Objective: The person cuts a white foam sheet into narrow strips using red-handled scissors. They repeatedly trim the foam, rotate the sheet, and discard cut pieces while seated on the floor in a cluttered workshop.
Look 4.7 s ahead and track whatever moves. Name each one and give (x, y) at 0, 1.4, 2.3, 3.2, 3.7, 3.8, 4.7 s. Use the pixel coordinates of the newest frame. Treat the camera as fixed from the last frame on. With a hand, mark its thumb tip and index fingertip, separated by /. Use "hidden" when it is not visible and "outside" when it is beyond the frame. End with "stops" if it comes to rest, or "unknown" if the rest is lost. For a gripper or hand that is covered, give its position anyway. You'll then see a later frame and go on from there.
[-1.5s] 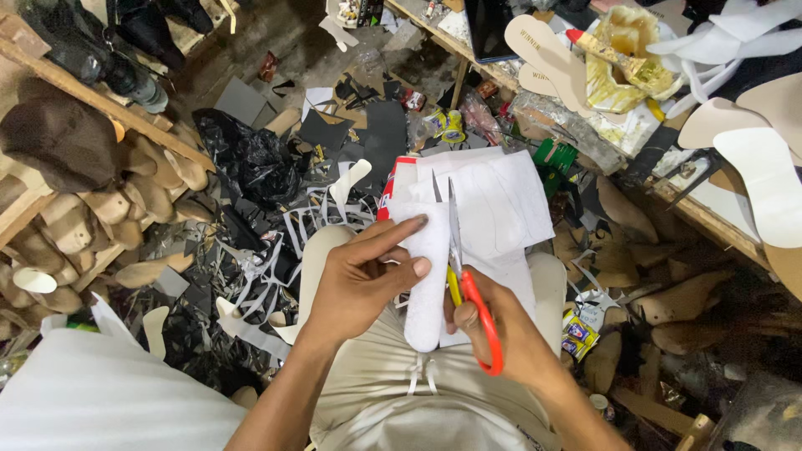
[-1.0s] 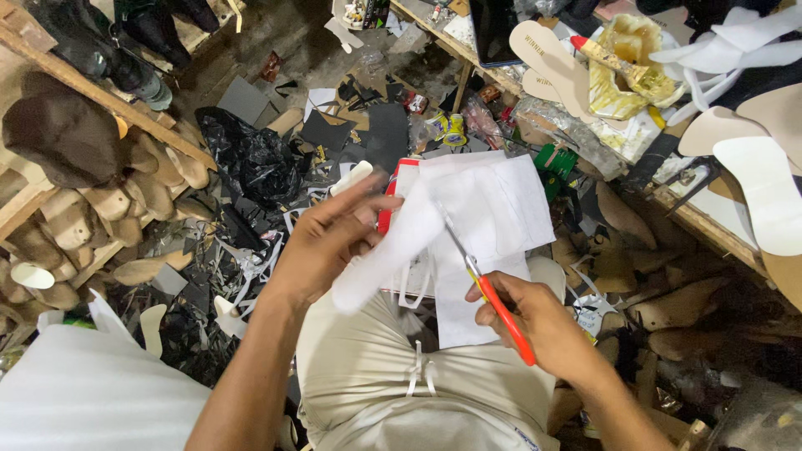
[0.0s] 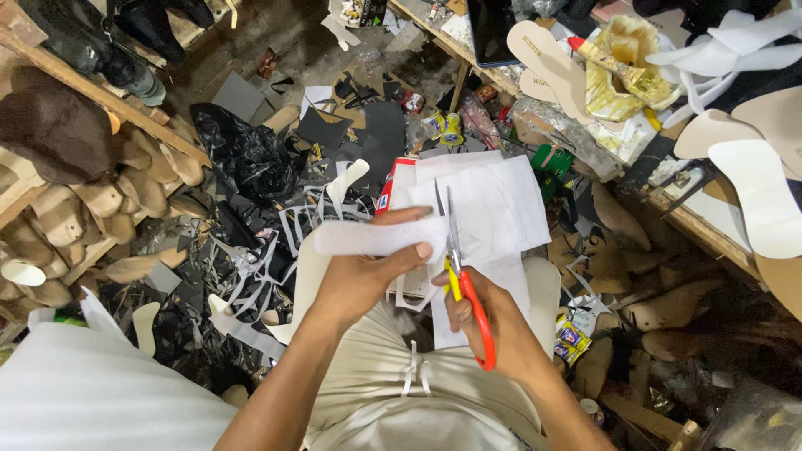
red-handled scissors: (459, 273) (570, 173) (583, 211) (455, 292) (456, 291) (458, 285) (460, 276)
white foam insole cutout: (380, 238) (710, 107) stops
white foam sheet with traced outlines: (491, 207) (491, 207) (463, 206) (419, 184) (429, 201) (433, 205) (430, 259)
left hand: (425, 253)/(424, 217) (409, 247)/(418, 222) (410, 239)/(367, 168) (406, 241)/(391, 197) (409, 255)/(400, 210) (408, 256)/(400, 211) (412, 278)/(413, 234)
right hand: (453, 296)/(437, 285) (548, 196)/(550, 196) (532, 236)/(546, 227) (453, 315)/(429, 301) (447, 312)/(434, 307) (450, 308)/(441, 309) (456, 287)/(445, 315)

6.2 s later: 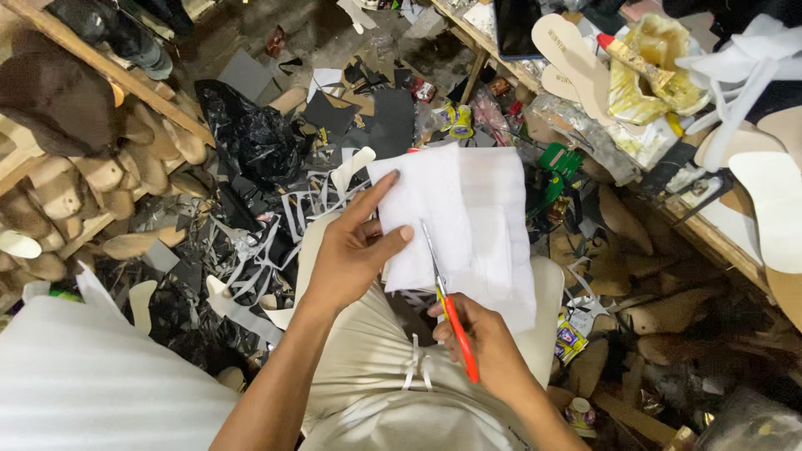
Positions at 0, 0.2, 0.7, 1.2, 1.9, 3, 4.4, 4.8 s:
red-handled scissors: (445, 298) (446, 295) (442, 302) (452, 286) (462, 285) (457, 278) (458, 284) (472, 322)
white foam sheet with traced outlines: (421, 218) (430, 232) (411, 240) (427, 257) (398, 270) (379, 215) (421, 230) (434, 244)
left hand: (411, 235)/(397, 175) (416, 250)/(409, 193) (401, 230)/(401, 187) (429, 255)/(420, 196) (412, 269)/(416, 191) (424, 231)/(414, 197) (424, 228)/(412, 182) (427, 230)/(413, 189)
right hand: (442, 331)/(434, 316) (439, 324)/(432, 312) (449, 319)/(426, 331) (444, 304)/(441, 319) (456, 304)/(442, 308) (447, 301)/(434, 296) (445, 311)/(444, 302) (441, 302)/(440, 299)

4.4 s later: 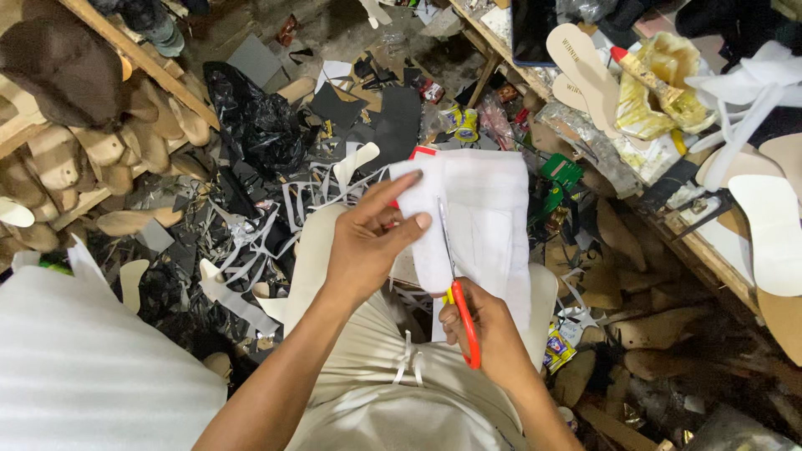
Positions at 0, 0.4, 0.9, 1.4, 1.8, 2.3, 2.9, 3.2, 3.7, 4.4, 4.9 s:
red-handled scissors: (455, 283) (466, 321) (467, 269) (470, 271) (469, 262) (459, 266) (461, 273) (457, 268) (443, 264) (496, 247) (731, 207)
white foam sheet with traced outlines: (424, 225) (435, 240) (442, 257) (402, 249) (402, 220) (389, 217) (386, 188) (367, 203) (382, 211) (422, 236) (697, 118)
left hand: (427, 224)/(418, 177) (429, 226)/(419, 185) (438, 247)/(434, 209) (410, 228)/(391, 156) (436, 248)/(409, 173) (434, 217)/(424, 181) (424, 212)/(410, 173) (406, 202)/(385, 179) (428, 209)/(405, 186) (431, 222)/(435, 216) (392, 233)/(394, 213)
right hand: (440, 308)/(439, 300) (437, 299)/(436, 296) (454, 297)/(440, 279) (463, 297)/(454, 294) (457, 285)/(449, 282) (449, 287)/(439, 284) (452, 299)/(448, 295) (443, 288)/(435, 281) (430, 279)/(423, 279) (455, 270)/(463, 260) (687, 183)/(707, 181)

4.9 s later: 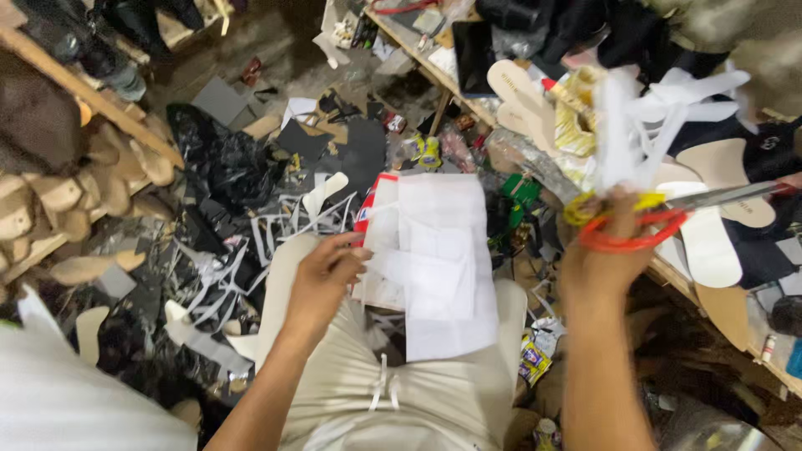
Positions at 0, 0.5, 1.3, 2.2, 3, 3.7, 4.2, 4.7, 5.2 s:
red-handled scissors: (658, 210) (495, 245) (478, 255) (428, 313) (428, 316) (447, 348) (441, 323) (437, 297) (446, 293)
white foam sheet with traced outlines: (617, 135) (660, 112) (660, 112) (660, 112) hidden hidden hidden hidden hidden
white foam strip: (414, 269) (406, 261) (389, 221) (386, 203) (392, 227) (406, 265) (411, 283) (393, 304) (358, 253)
left hand: (361, 258)/(361, 238) (391, 268)/(390, 242) (399, 254)/(349, 202) (402, 256)/(395, 203) (397, 255)/(392, 199) (413, 271)/(402, 225) (411, 266)/(406, 231) (406, 282)/(415, 248) (375, 248)/(363, 201)
right hand: (619, 192)/(636, 189) (475, 265)/(479, 252) (437, 276)/(453, 257) (423, 342)/(406, 328) (433, 357)/(413, 329) (424, 340)/(431, 350) (430, 335)/(418, 304) (431, 319)/(416, 318) (443, 315)/(426, 318)

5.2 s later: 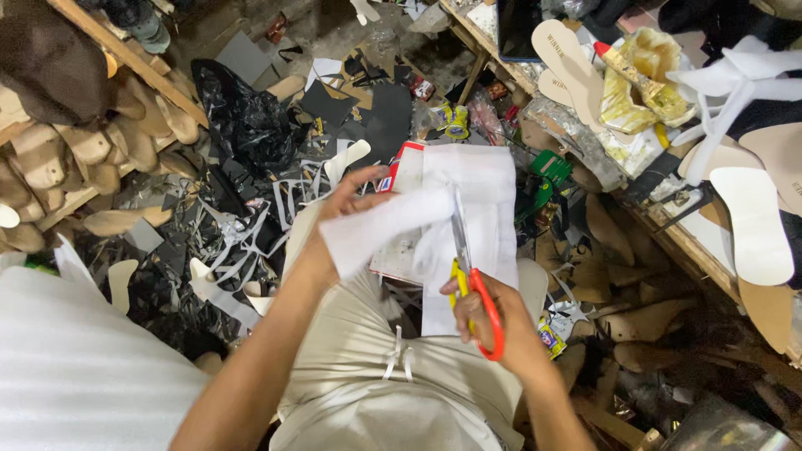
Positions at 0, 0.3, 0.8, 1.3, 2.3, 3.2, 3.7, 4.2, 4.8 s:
red-handled scissors: (467, 271) (448, 267) (449, 277) (448, 277) (457, 279) (460, 279) (475, 261) (676, 170) (541, 223)
white foam strip: (383, 225) (376, 210) (386, 156) (410, 172) (433, 247) (396, 262) (392, 258) (591, 151) (703, 168)
left hand: (398, 220)/(388, 170) (421, 221)/(415, 210) (416, 207)/(404, 170) (416, 212)/(360, 146) (441, 252)/(432, 198) (398, 265)/(434, 237) (402, 258)/(423, 209) (438, 257)/(440, 219) (445, 260)/(436, 197)
right hand: (463, 294)/(445, 295) (432, 291)/(425, 283) (440, 300)/(432, 296) (437, 306)/(433, 295) (434, 297)/(433, 288) (460, 313)/(450, 297) (464, 292)/(455, 280) (615, 194)/(628, 177) (510, 244)/(520, 238)

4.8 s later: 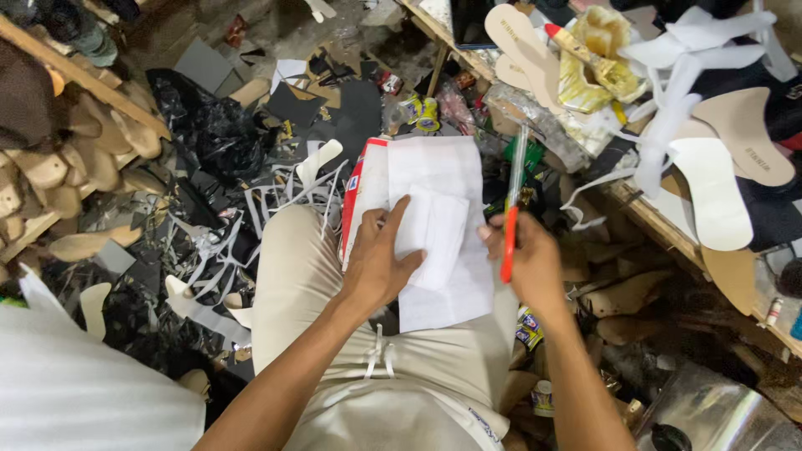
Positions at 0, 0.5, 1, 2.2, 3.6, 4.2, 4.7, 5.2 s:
red-handled scissors: (513, 208) (436, 284) (418, 280) (428, 276) (424, 261) (427, 262) (424, 269) (427, 278)
white foam piece with traced outlines: (432, 238) (353, 161) (368, 181) (396, 249) (341, 214) (337, 158) (362, 168) (381, 203)
left hand: (422, 254)/(406, 191) (358, 188)/(340, 146) (383, 216)/(371, 153) (406, 249)/(405, 201) (404, 221)/(389, 186) (389, 207)/(386, 184) (388, 211)/(365, 149) (389, 218)/(375, 165)
right hand: (484, 232)/(493, 225) (422, 321)/(426, 295) (408, 303)/(400, 295) (420, 292)/(419, 309) (410, 286)/(405, 279) (418, 287)/(412, 284) (418, 301)/(411, 288) (413, 299)/(407, 286)

